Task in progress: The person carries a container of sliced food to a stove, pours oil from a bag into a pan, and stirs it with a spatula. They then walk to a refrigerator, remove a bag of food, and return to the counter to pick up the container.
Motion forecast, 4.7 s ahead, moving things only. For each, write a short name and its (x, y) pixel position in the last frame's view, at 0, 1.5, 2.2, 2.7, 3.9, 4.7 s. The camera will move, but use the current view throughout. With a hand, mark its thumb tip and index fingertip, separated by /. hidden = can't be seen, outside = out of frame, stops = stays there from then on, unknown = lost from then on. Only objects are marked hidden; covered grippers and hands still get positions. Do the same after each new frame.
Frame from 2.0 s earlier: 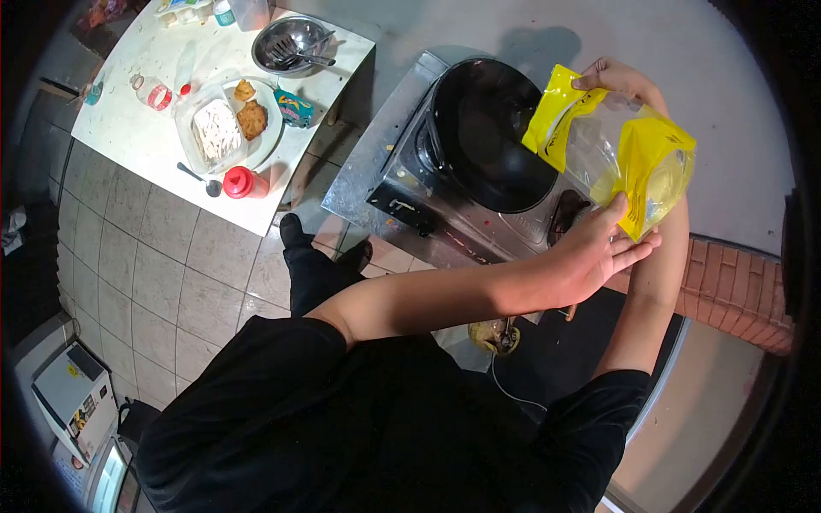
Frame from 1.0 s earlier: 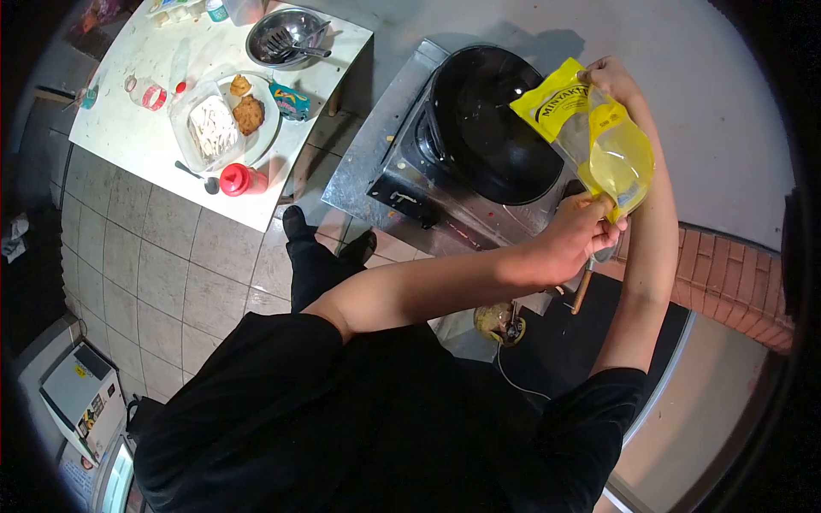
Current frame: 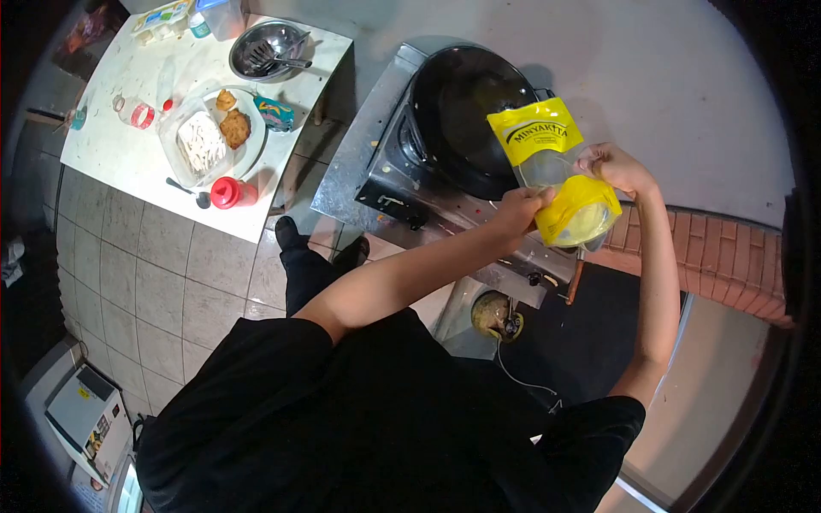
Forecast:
yellow cooking oil pouch: (553, 172) (544, 164) (548, 161) (541, 148) (557, 170) (572, 170)
left hand: (555, 193)/(561, 198) (560, 217)/(564, 214) (553, 209)/(560, 201) (552, 223)/(555, 209) (537, 178)/(542, 179) (556, 187)/(568, 187)
right hand: (580, 166)/(578, 169) (585, 183)/(579, 183) (560, 198)/(554, 212) (555, 204)/(549, 224) (564, 212)/(557, 238) (574, 225)/(570, 258)

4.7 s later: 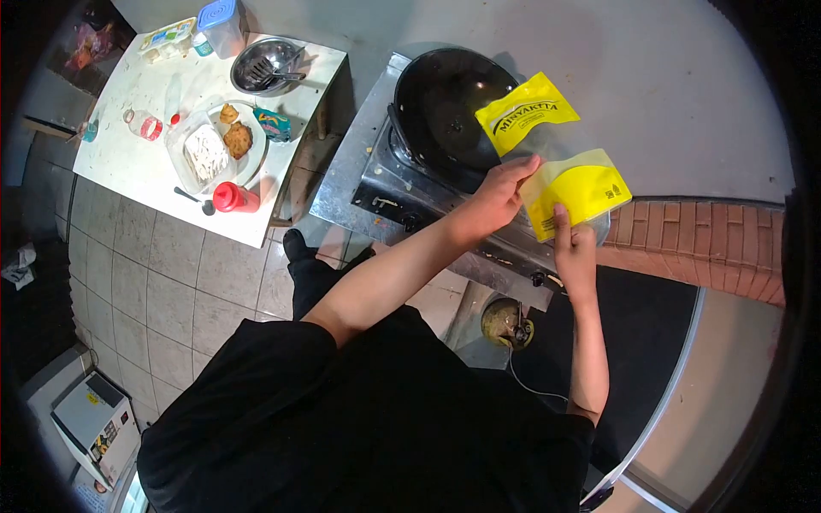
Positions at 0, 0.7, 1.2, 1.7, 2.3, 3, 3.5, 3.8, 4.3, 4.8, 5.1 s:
yellow cooking oil pouch: (553, 153) (557, 162) (543, 159) (551, 148) (531, 168) (516, 198) (495, 200) (487, 208) (497, 188) (497, 147) (513, 124)
left hand: (538, 171)/(552, 171) (515, 132)/(522, 133) (500, 121)/(512, 119) (527, 144)/(542, 148) (494, 129)/(508, 135) (506, 132)/(514, 143) (496, 138)/(497, 155) (491, 140)/(499, 156) (487, 166)/(501, 186) (486, 116)/(494, 143) (382, 136)/(387, 120)
right hand: (559, 207)/(560, 243) (554, 225)/(555, 250) (549, 232)/(549, 257) (551, 215)/(548, 245) (526, 241)/(521, 257) (615, 149)/(612, 157) (502, 132)/(511, 132) (495, 135)/(498, 130) (505, 121)/(521, 126) (532, 184)/(526, 178) (541, 166)/(536, 157)

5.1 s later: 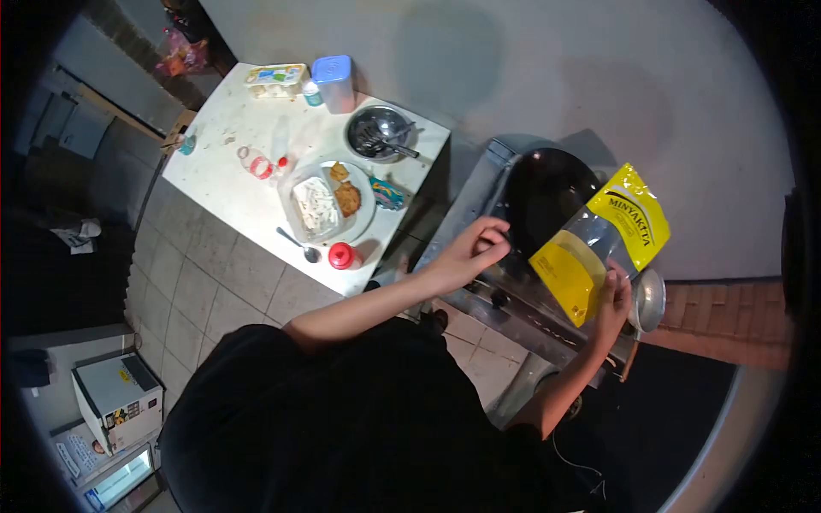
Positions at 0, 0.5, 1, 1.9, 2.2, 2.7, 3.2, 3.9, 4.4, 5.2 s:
yellow cooking oil pouch: (599, 244) (400, 84) (389, 68) (382, 77) stops
clear plastic container of floured strips: (313, 205) (313, 205) (313, 205) (313, 205) (313, 205) (313, 205) (313, 205) (306, 198) (338, 179) (461, 453)
left hand: (508, 250)/(507, 231) (280, 239)/(290, 236) (247, 243)/(257, 243) (247, 201)/(244, 182) (254, 193)/(251, 167) (263, 267)/(265, 264) (282, 248)/(282, 245) (278, 257)/(287, 254) (283, 257)/(289, 252) (441, 452)/(458, 415)
right hand: (614, 274)/(611, 264) (407, 113)/(414, 106) (398, 84)/(403, 78) (397, 97)/(411, 81) (393, 97)/(411, 79) (406, 154)/(408, 148) (402, 195)/(402, 192) (339, 212)/(336, 197) (379, 210)/(374, 198) (456, 491)/(459, 478)

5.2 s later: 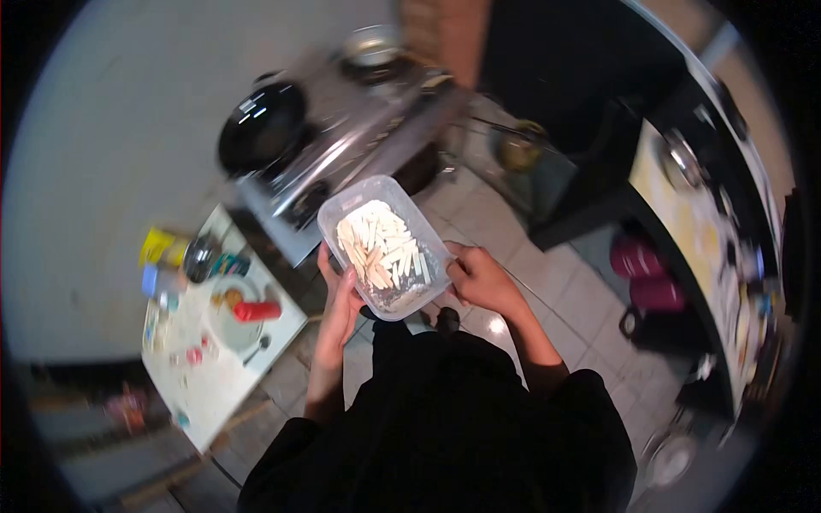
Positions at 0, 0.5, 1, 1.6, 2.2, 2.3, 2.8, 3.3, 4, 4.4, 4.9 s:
clear plastic container of floured strips: (384, 246) (615, 267) (699, 265) (711, 249) (714, 243) stops
left hand: (347, 266)/(331, 242) (563, 247)/(556, 226) (655, 210)/(652, 209) (702, 236)/(697, 237) (728, 297)/(724, 300) (729, 297)/(726, 300) (739, 294)/(736, 295) (733, 306)/(732, 301) (733, 306)/(731, 302) (747, 308)/(750, 304) (740, 312)/(741, 309)
right hand: (453, 262)/(437, 255) (631, 314)/(624, 301) (701, 297)/(696, 291) (715, 272)/(713, 271) (736, 310)/(735, 307) (738, 312)/(737, 309) (752, 287)/(753, 287) (748, 300)/(749, 298) (746, 305)/(747, 301) (750, 304)/(750, 300) (744, 329)/(744, 326)

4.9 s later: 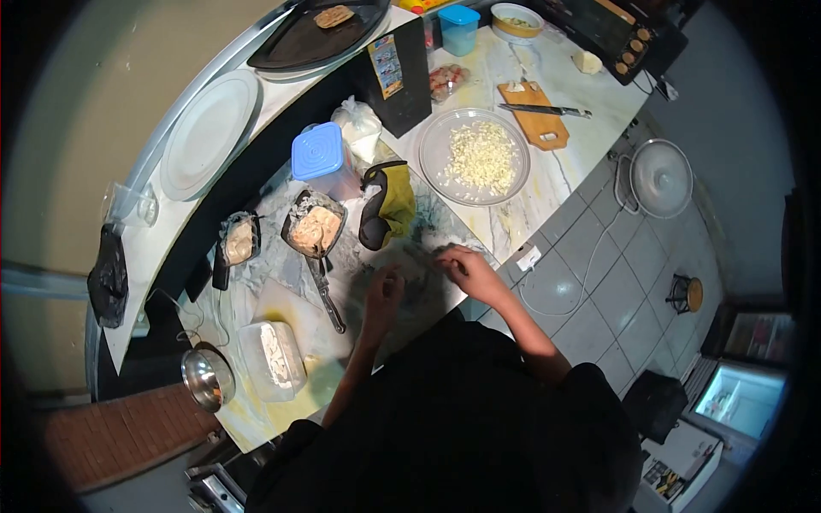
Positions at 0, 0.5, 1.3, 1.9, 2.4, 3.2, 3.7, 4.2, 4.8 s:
clear plastic bag of reddish food: (446, 82) (446, 82) (445, 80) (446, 78) (446, 75) (487, 57) (549, 173) (543, 288) (675, 324)
left hand: (401, 281)/(399, 267) (417, 264)/(420, 254) (452, 270)/(453, 267) (467, 259)/(467, 256) (472, 265)/(472, 261) (469, 244)/(464, 240) (550, 195)/(494, 151) (533, 313)/(534, 298) (653, 325)/(651, 310)
right hand: (447, 267)/(442, 261) (490, 251)/(483, 241) (455, 68)/(463, 79) (457, 68)/(456, 73) (457, 67)/(455, 67) (481, 37)/(484, 33) (533, 151)/(532, 147) (502, 307)/(501, 300) (663, 367)/(680, 340)

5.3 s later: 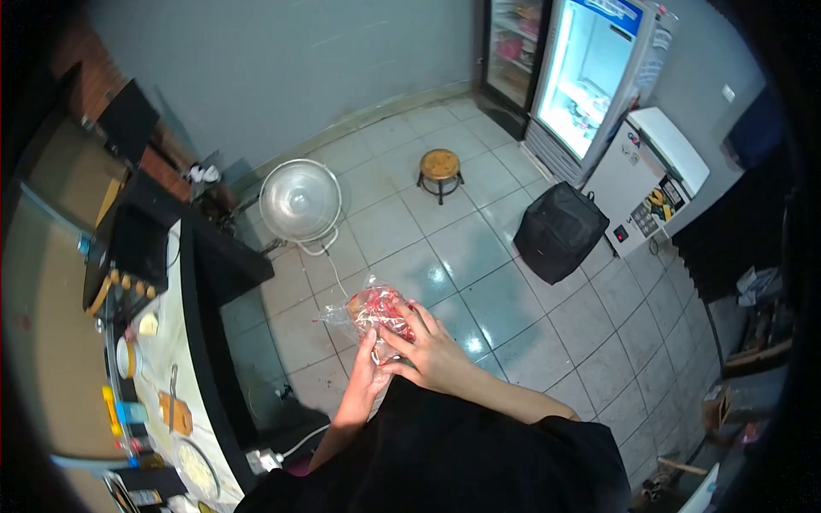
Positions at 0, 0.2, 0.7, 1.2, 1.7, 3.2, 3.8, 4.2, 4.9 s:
clear plastic bag of reddish food: (380, 315) (397, 248) (390, 108) (393, 41) (373, 37) outside outside outside outside
black-framed glass refrigerator door: (513, 49) (513, 49) (513, 49) (513, 49) (513, 49) (544, 6) (550, 13) (539, 6) (528, 4)
left hand: (371, 328)/(387, 316) (397, 262)/(409, 253) (392, 110)/(399, 106) (395, 40)/(398, 42) (371, 37)/(374, 38) outside outside outside outside
right hand: (388, 367)/(383, 329) (406, 288)/(407, 257) (429, 100)/(425, 101) (432, 50)/(430, 49) (400, 33)/(398, 34) outside outside outside outside

